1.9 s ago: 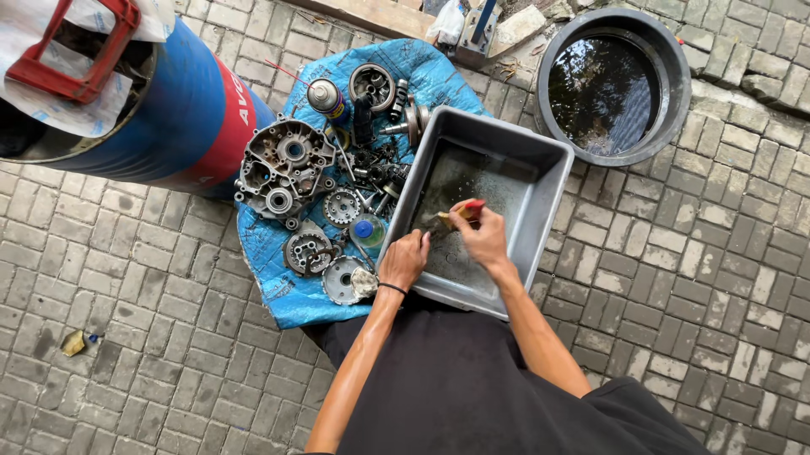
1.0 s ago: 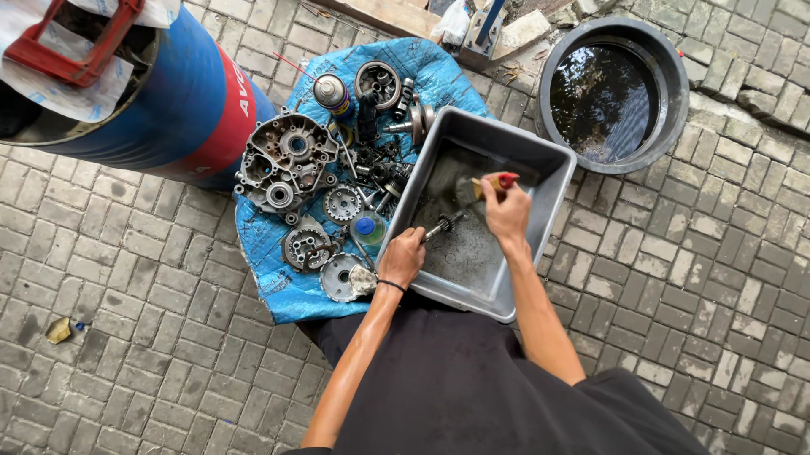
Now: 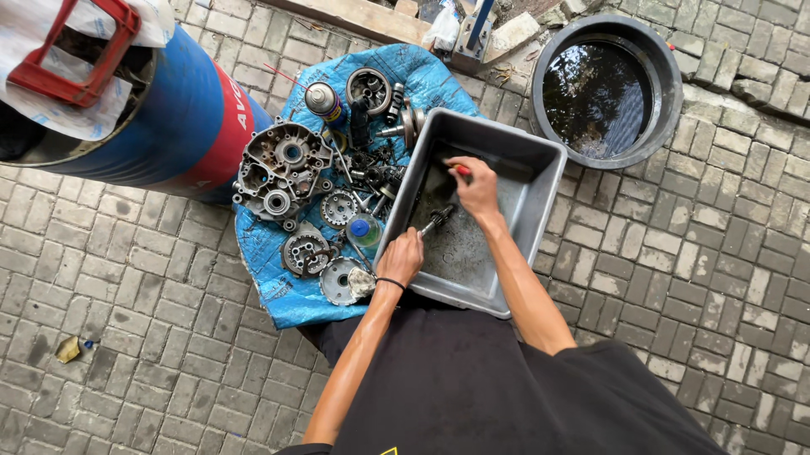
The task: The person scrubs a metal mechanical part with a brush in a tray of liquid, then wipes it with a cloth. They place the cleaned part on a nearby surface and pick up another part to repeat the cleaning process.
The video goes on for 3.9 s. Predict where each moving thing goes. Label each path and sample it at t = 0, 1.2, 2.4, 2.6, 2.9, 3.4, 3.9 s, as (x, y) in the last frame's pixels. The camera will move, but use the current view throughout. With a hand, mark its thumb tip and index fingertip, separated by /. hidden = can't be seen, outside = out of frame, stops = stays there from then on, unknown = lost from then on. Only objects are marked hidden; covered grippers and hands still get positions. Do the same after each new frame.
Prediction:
paintbrush with yellow and red handle: (456, 172) (451, 203) (451, 219) (454, 225) (474, 222) (481, 236) (454, 233)
right hand: (447, 168)/(445, 163) (450, 200)/(447, 195) (443, 218)/(441, 214) (447, 226)/(445, 220) (467, 222)/(466, 218) (473, 237)/(473, 229) (450, 232)/(451, 227)

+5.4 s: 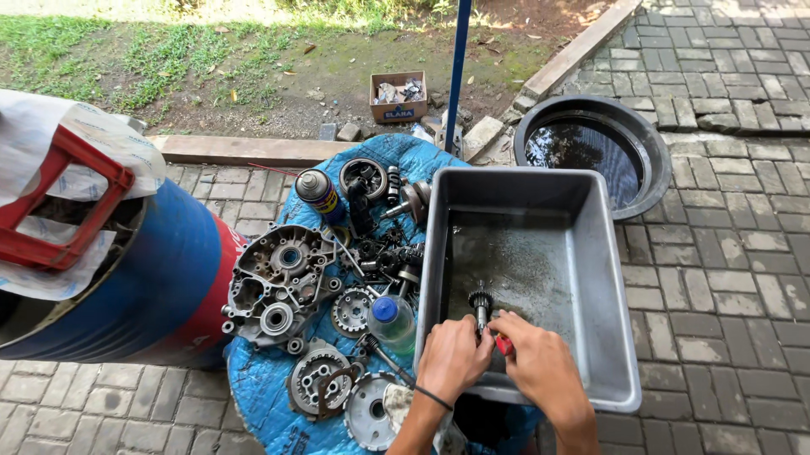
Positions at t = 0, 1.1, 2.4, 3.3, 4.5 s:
paintbrush with yellow and red handle: (500, 339) (497, 344) (509, 308) (513, 249) (504, 238)
metal gear shaft: (481, 311) (483, 304) (481, 295) (475, 291) (474, 288)
left hand: (487, 329)/(470, 341) (486, 320)/(470, 333) (471, 316)/(464, 326) (474, 314)/(463, 331) (476, 318)/(465, 332)
right hand: (511, 347)/(487, 332) (505, 349)/(486, 328) (504, 313)/(502, 303) (499, 252)/(494, 248) (496, 239)/(491, 231)

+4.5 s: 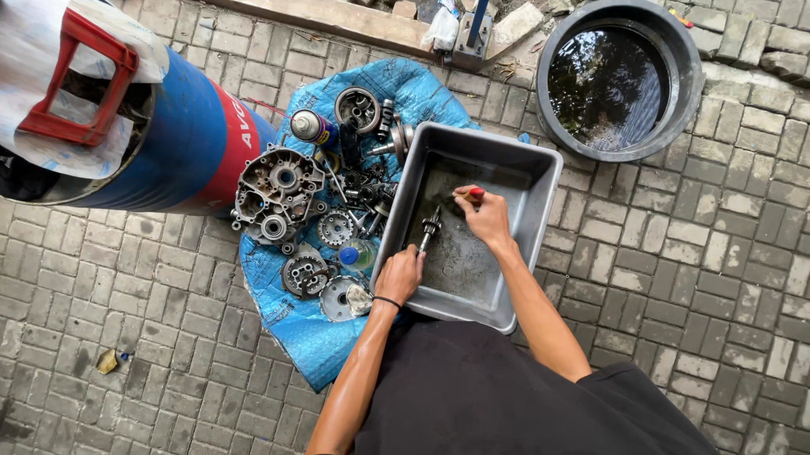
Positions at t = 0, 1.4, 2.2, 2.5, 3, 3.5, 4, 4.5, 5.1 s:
paintbrush with yellow and red handle: (462, 197) (439, 238) (436, 232) (441, 225) (437, 226) (436, 180) (456, 202) (446, 205) (444, 223)
left hand: (423, 254)/(414, 260) (423, 254)/(414, 260) (416, 244)/(423, 257) (414, 241)/(424, 258) (421, 253)/(416, 253) (421, 264)/(417, 262) (417, 256)/(414, 250) (416, 243)/(417, 249) (417, 235)/(419, 257)
right hand: (456, 197)/(454, 189) (427, 244)/(422, 236) (426, 233)/(422, 225) (429, 228)/(426, 219) (428, 230)/(424, 221) (426, 187)/(424, 182) (449, 201)/(446, 194) (435, 208)/(434, 199) (433, 225)/(433, 222)

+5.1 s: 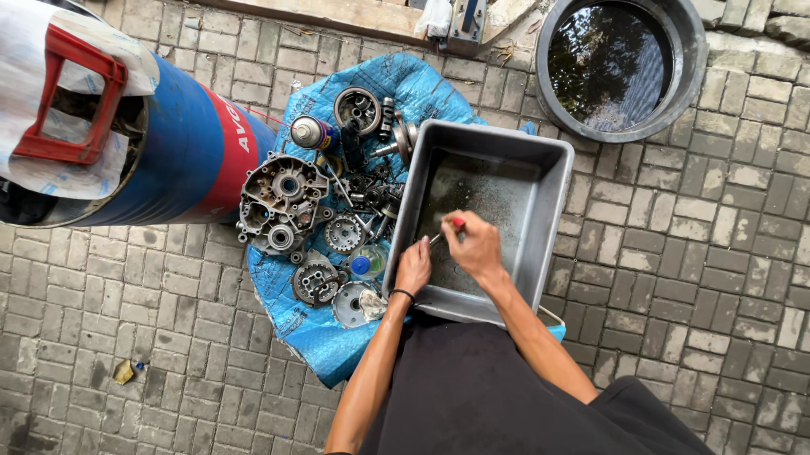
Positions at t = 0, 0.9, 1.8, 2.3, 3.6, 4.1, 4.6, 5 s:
paintbrush with yellow and red handle: (454, 224) (469, 209) (479, 202) (493, 211) (476, 219) (484, 203) (473, 211) (474, 210)
right hand: (443, 226)/(443, 223) (465, 209)/(462, 202) (476, 198)/(482, 202) (480, 210)/(489, 216) (465, 220)/(477, 223) (478, 201)/(478, 196) (464, 211)/(465, 207) (467, 207)/(468, 204)

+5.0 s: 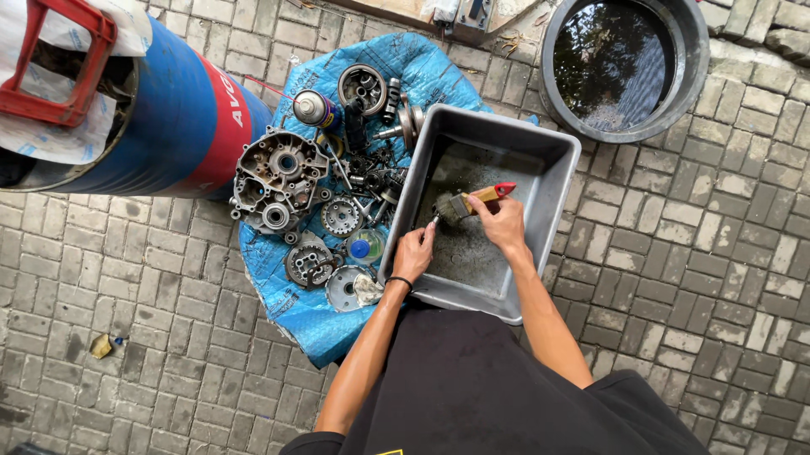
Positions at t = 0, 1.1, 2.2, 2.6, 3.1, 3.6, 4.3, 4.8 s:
paintbrush with yellow and red handle: (477, 200) (473, 189) (466, 200) (471, 196) (467, 197) (442, 171) (465, 200) (459, 169)
metal gear shaft: (438, 219) (438, 220) (430, 234) stops
left hand: (433, 224)/(431, 250) (437, 226)/(427, 247) (429, 245)/(422, 239) (426, 247)/(427, 238) (423, 247)/(431, 240) (421, 246)/(426, 240) (425, 247)/(420, 244) (430, 245)/(418, 252)
right hand: (470, 196)/(472, 193) (464, 189)/(465, 185) (458, 195)/(463, 197) (458, 197)/(460, 194) (456, 198)/(463, 199) (430, 178)/(430, 173) (454, 202)/(453, 195) (453, 168)/(451, 161)

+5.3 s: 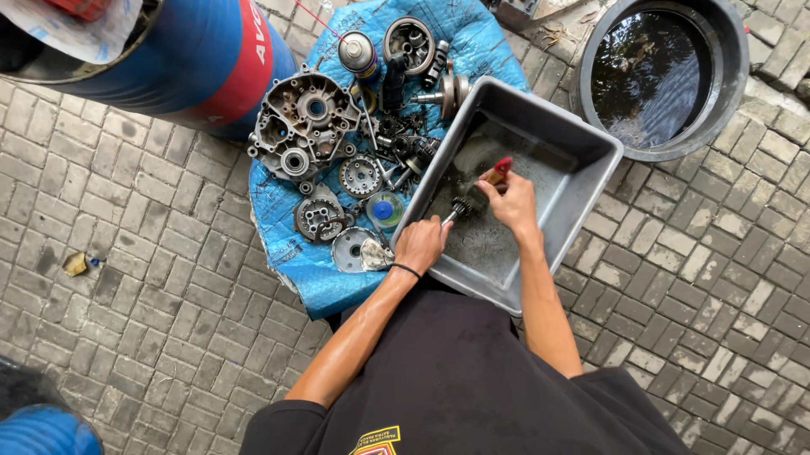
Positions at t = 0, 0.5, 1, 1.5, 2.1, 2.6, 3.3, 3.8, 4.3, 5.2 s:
paintbrush with yellow and red handle: (487, 181) (507, 184) (507, 215) (509, 287) (517, 304) stops
metal gear shaft: (453, 214) (460, 212) (454, 217) (451, 215) (453, 217) (455, 214) (468, 201) (479, 227) (503, 180) (525, 199)
dirty white cloth: (375, 254) (375, 254) (375, 254) (375, 254) (375, 254) (412, 302) (471, 216) (487, 212) (495, 183) (514, 202)
left hand: (449, 225)/(433, 232) (449, 226)/(433, 231) (451, 226)/(436, 227) (453, 222)/(437, 228) (452, 226)/(436, 228) (451, 223)/(437, 226) (444, 222)/(456, 240) (468, 256)/(467, 255) (458, 220)/(461, 211) (447, 209)/(458, 234)
right hand: (480, 182)/(481, 176) (495, 181)/(496, 176) (493, 212)/(495, 204) (501, 288)/(496, 277) (403, 317)/(404, 280) (417, 309)/(420, 305) (475, 228)/(487, 214) (483, 222)/(453, 215) (501, 190)/(490, 203) (523, 213)/(491, 219)

